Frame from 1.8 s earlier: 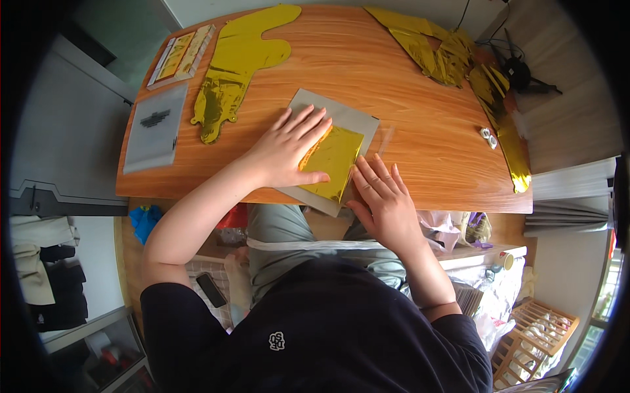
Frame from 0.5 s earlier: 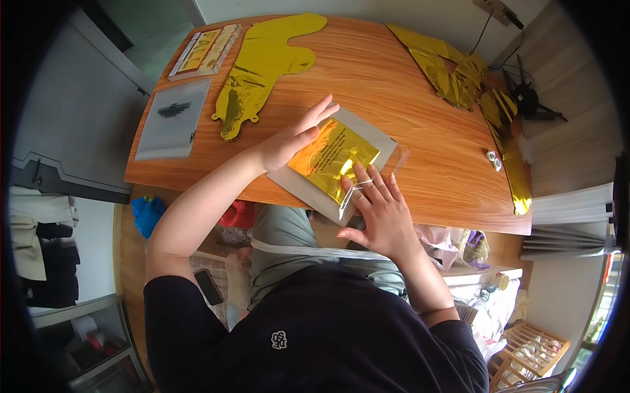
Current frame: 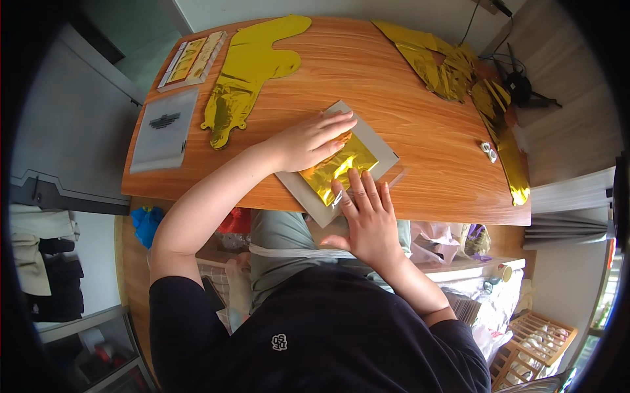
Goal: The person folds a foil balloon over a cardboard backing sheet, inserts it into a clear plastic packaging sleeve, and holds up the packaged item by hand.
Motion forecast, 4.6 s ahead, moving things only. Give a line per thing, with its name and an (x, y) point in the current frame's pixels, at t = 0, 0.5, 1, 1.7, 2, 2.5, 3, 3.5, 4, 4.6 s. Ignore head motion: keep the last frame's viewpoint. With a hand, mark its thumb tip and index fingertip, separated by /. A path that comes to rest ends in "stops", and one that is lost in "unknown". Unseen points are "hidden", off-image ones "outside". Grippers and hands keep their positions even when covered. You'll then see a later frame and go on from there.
gold foil balloon on cardboard in clear sleeve: (338, 165) (335, 162) (327, 161) (332, 162) (334, 163) (339, 162) (345, 162) (351, 169) (355, 176) (345, 176)
small clear plastic straw: hidden hidden hidden (514, 135) (514, 135) (479, 151) (411, 182) (380, 194) (377, 193) hidden
left hand: (344, 148)/(356, 120) (341, 165)/(353, 133) (330, 175)/(345, 133) (336, 202)/(346, 133) (336, 202)/(348, 131) unknown
right hand: (319, 241)/(338, 180) (320, 238)/(340, 182) (444, 184)/(446, 177) (517, 145)/(517, 146) (520, 145)/(519, 145) (463, 195)/(463, 193) (421, 191)/(425, 190) (399, 191)/(405, 182) (382, 218)/(390, 198) (358, 235)/(357, 227)

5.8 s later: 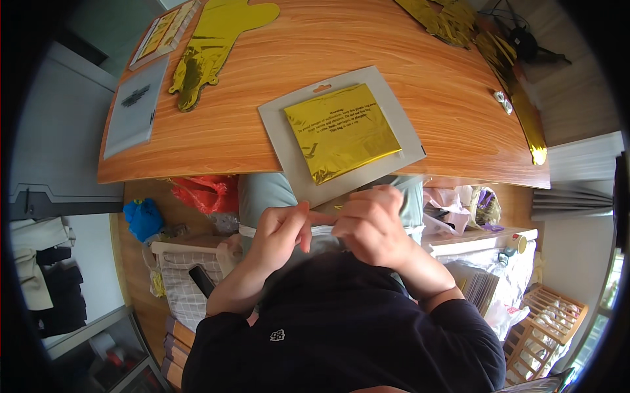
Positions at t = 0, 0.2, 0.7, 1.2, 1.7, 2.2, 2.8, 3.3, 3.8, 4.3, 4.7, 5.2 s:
gold foil balloon on cardboard in clear sleeve: (341, 132) (343, 130) (342, 129) (341, 130) (350, 131) (341, 139) (344, 135) (348, 139) (345, 140) (339, 140) (350, 145) (345, 147)
small clear plastic straw: hidden hidden hidden hidden hidden (385, 164) hidden hidden hidden hidden (401, 152) (399, 152)
thin adhesive liner strip: hidden hidden hidden hidden (353, 218) (482, 180) hidden hidden hidden hidden hidden hidden
left hand: (302, 200)/(324, 226) (304, 197)/(318, 233) (304, 199)/(318, 230) (309, 203)/(304, 239) (303, 195)/(311, 227) (260, 197)/(274, 196) (304, 205)/(307, 170) (326, 216)/(334, 184) (328, 220)/(335, 190) (326, 222)/(332, 194) (320, 223)/(326, 192) (314, 224)/(316, 189)
right hand: (334, 235)/(328, 225) (328, 229)/(324, 215) (326, 228)/(319, 218) (334, 228)/(322, 219) (365, 226)/(370, 230) (523, 197)/(523, 193) (395, 223)/(395, 204) (385, 217)/(400, 180) (375, 211)/(398, 169) (375, 206)/(401, 164) (398, 227)/(407, 195) (394, 196)/(392, 165)

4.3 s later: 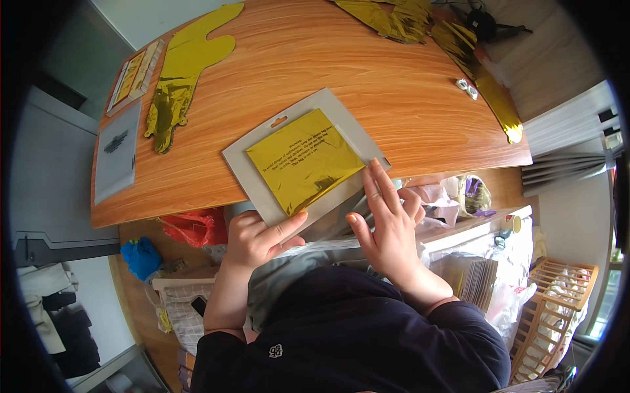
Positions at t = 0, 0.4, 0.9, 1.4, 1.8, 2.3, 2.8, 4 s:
gold foil balloon on cardboard in clear sleeve: (304, 161) (314, 164) (311, 166) (314, 168) (315, 169) (313, 163) (312, 162) (331, 166)
left hand: (305, 239)/(305, 213) (300, 242)/(299, 212) (295, 244)/(290, 211) (289, 240)/(281, 204) (287, 239)/(285, 215) (273, 223)/(279, 211) (272, 222)/(277, 209) (303, 261)/(311, 212)
right hand: (349, 217)/(368, 173) (374, 234)/(376, 202) (365, 205)/(357, 176) (383, 248)/(375, 195) (375, 214)/(374, 197) (372, 214)/(380, 198) (374, 202)/(379, 201) (394, 209)/(392, 199)

